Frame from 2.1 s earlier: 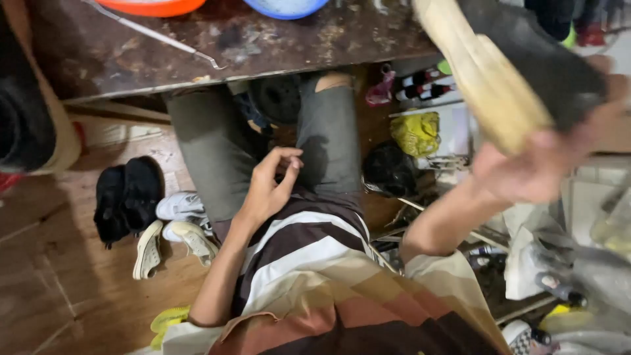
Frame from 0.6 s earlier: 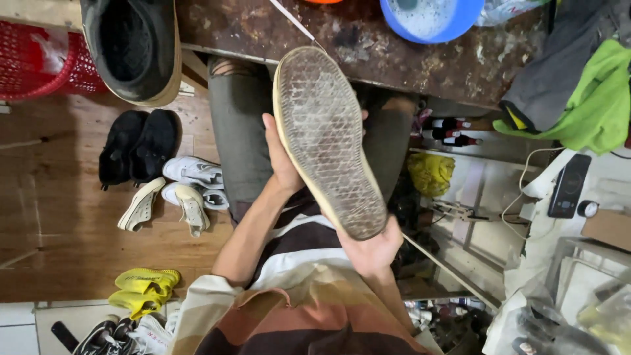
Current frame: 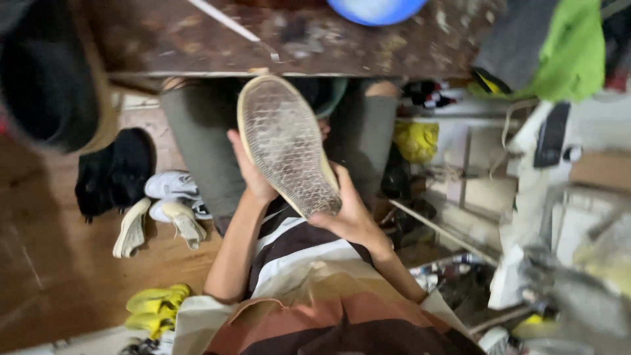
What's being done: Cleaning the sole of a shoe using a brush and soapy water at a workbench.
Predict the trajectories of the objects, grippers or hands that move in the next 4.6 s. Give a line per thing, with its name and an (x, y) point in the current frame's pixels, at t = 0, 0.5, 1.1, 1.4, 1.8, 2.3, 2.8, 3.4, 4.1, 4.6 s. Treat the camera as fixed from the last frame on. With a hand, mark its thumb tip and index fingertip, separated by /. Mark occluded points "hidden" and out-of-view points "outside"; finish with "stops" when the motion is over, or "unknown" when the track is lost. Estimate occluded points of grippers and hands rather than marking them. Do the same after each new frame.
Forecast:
dark grey sneaker with cream-edged sole: (287, 146) (382, 151) (413, 155) (392, 151) (388, 148) (389, 152) (389, 150) (386, 142) (389, 146) (405, 148)
left hand: (240, 127)/(296, 103) (316, 184)/(310, 147) (348, 206)/(338, 179) (379, 230)/(367, 181) (372, 190)/(351, 144) (358, 188)/(349, 160) (359, 193)/(354, 169) (364, 205)/(348, 177) (346, 174)/(344, 155) (366, 177)/(376, 173)
right hand: (307, 223)/(324, 162) (336, 235)/(339, 167) (375, 228)/(362, 179) (370, 221)/(369, 182) (355, 214)/(357, 170) (374, 220)/(366, 175) (370, 215)/(364, 171) (356, 213)/(357, 168) (344, 212)/(356, 163) (362, 218)/(365, 180)

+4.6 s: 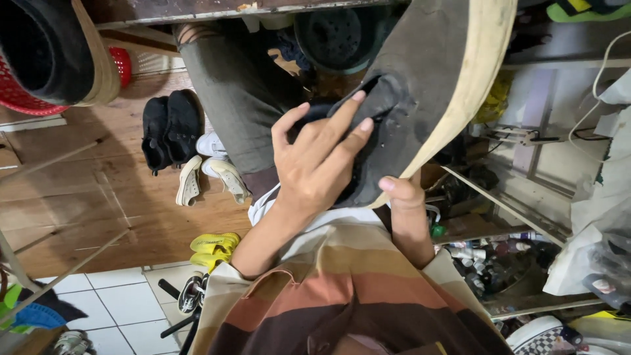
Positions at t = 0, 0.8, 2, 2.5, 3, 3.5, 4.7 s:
dark grey sneaker with cream-edged sole: (422, 99) (411, 97) (407, 85) (324, 100) (274, 122) (286, 128) (284, 126)
left hand: (360, 134)/(374, 129) (344, 141)/(371, 114) (351, 175)/(343, 96) (301, 150)/(336, 70) (219, 126)/(306, 81) (236, 105)/(322, 102) (247, 89)/(320, 104)
right hand: (374, 183)/(381, 139) (383, 158)/(375, 105) (354, 166)/(391, 105) (315, 200)/(369, 117) (426, 110)/(447, 77) outside outside

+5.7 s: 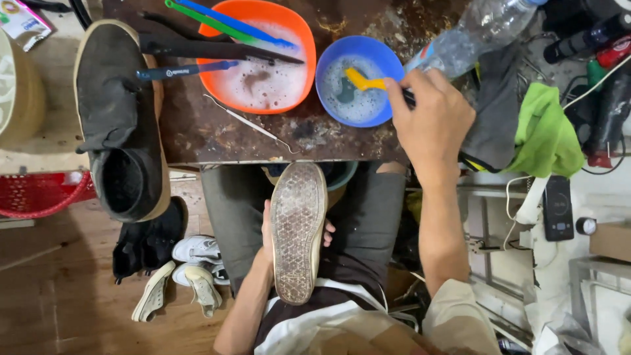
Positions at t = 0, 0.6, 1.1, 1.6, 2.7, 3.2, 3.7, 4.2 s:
dark grey sneaker with cream-edged sole: (298, 232) (301, 235) (311, 254) (328, 272) (335, 290) (331, 289) (318, 281) (291, 267)
yellow brush with black grip: (389, 86) (399, 93) (374, 210) (366, 255) (389, 275) (380, 273) (388, 237) (293, 82)
left hand: (266, 202)/(327, 217) (272, 202)/(332, 218) (282, 227)/(339, 233) (307, 244)/(346, 260) (310, 261)/(345, 268) (307, 259)/(348, 273) (296, 253)/(346, 271) (268, 226)/(321, 245)
right hand: (387, 79)/(402, 97) (408, 95)/(415, 96) (375, 209)/(379, 198) (368, 242)/(384, 245) (387, 270)/(405, 266) (378, 264)/(391, 266) (390, 216)/(412, 228) (310, 78)/(313, 67)

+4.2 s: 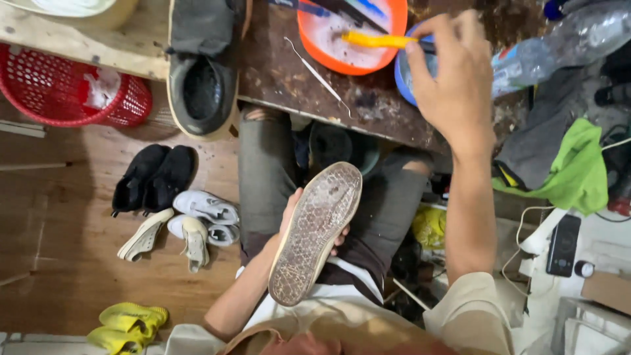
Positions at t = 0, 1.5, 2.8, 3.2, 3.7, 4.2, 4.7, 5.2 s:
dark grey sneaker with cream-edged sole: (314, 233) (325, 236) (341, 264) (343, 265) (343, 263) (340, 270) (342, 263) (344, 261)
yellow brush with black grip: (404, 41) (492, 77) (403, 251) (407, 262) (404, 265) (418, 250) (424, 239) (427, 233)
left hand: (301, 189)/(349, 219) (310, 192)/(362, 214) (325, 234)/(352, 243) (328, 234)/(356, 244) (327, 232)/(355, 241) (325, 234)/(354, 243) (325, 231)/(362, 248) (331, 229)/(361, 239)
right hand: (412, 45)/(418, 35) (491, 83)/(503, 72) (398, 239)/(411, 238) (411, 249)/(426, 254) (405, 255)/(408, 238) (423, 239)/(446, 251) (429, 228)/(450, 240) (431, 218)/(454, 233)

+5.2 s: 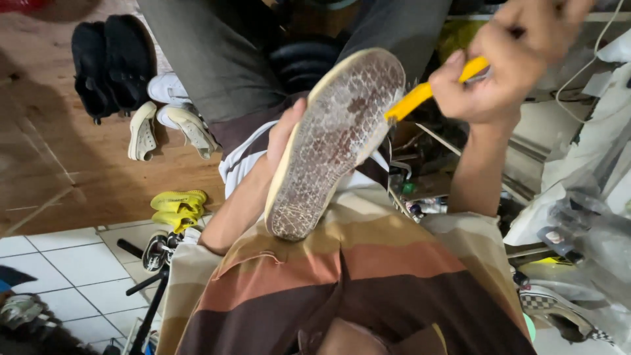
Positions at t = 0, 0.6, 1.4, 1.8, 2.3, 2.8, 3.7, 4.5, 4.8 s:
dark grey sneaker with cream-edged sole: (330, 143) (332, 143) (328, 144) (329, 140) (325, 140) (317, 135) (274, 121) stops
yellow brush with black grip: (452, 79) (415, 111) (399, 117) (445, 68) (457, 51) (422, 43) hidden outside hidden
left hand: (304, 103)/(352, 107) (309, 104)/(352, 115) (309, 105)/(347, 115) (305, 106)/(342, 126) (298, 106)/(345, 111) (291, 99)/(336, 107) (238, 56)/(321, 81) (245, 56)/(326, 76) (244, 59)/(325, 77)
right hand: (461, 51)/(498, 69) (430, 83)/(452, 82) (402, 94)/(422, 103) (454, 38)/(476, 50) (466, 15)/(489, 37) (424, 11)/(455, 26) unknown

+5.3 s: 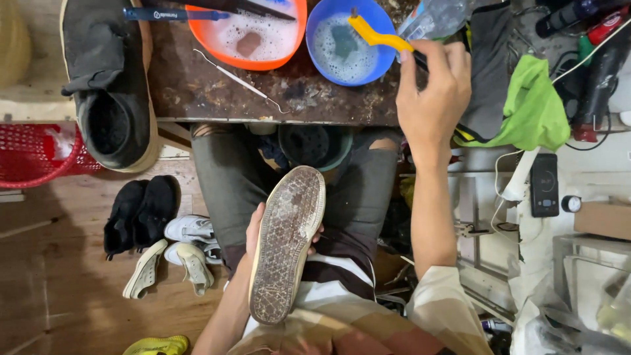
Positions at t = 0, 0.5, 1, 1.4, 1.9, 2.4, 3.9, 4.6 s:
dark grey sneaker with cream-edged sole: (286, 244) (285, 245) (287, 244) (297, 246) (307, 253) (309, 254) (309, 254) (307, 249)
yellow brush with black grip: (405, 46) (406, 41) (415, 68) (354, 199) (354, 223) (369, 227) (382, 205) (347, 235)
left hand: (262, 205)/(317, 212) (261, 207)/(315, 212) (260, 211)/(318, 219) (271, 221)/(319, 234) (286, 227)/(326, 229) (289, 229)/(323, 229) (285, 232)/(326, 233) (287, 226)/(318, 232)
right hand: (406, 51)/(413, 45) (407, 47)/(415, 41) (415, 70)/(422, 74) (345, 184)/(375, 188) (337, 210)/(372, 213) (373, 218)/(390, 218) (380, 183)/(391, 179) (349, 227)/(358, 229)

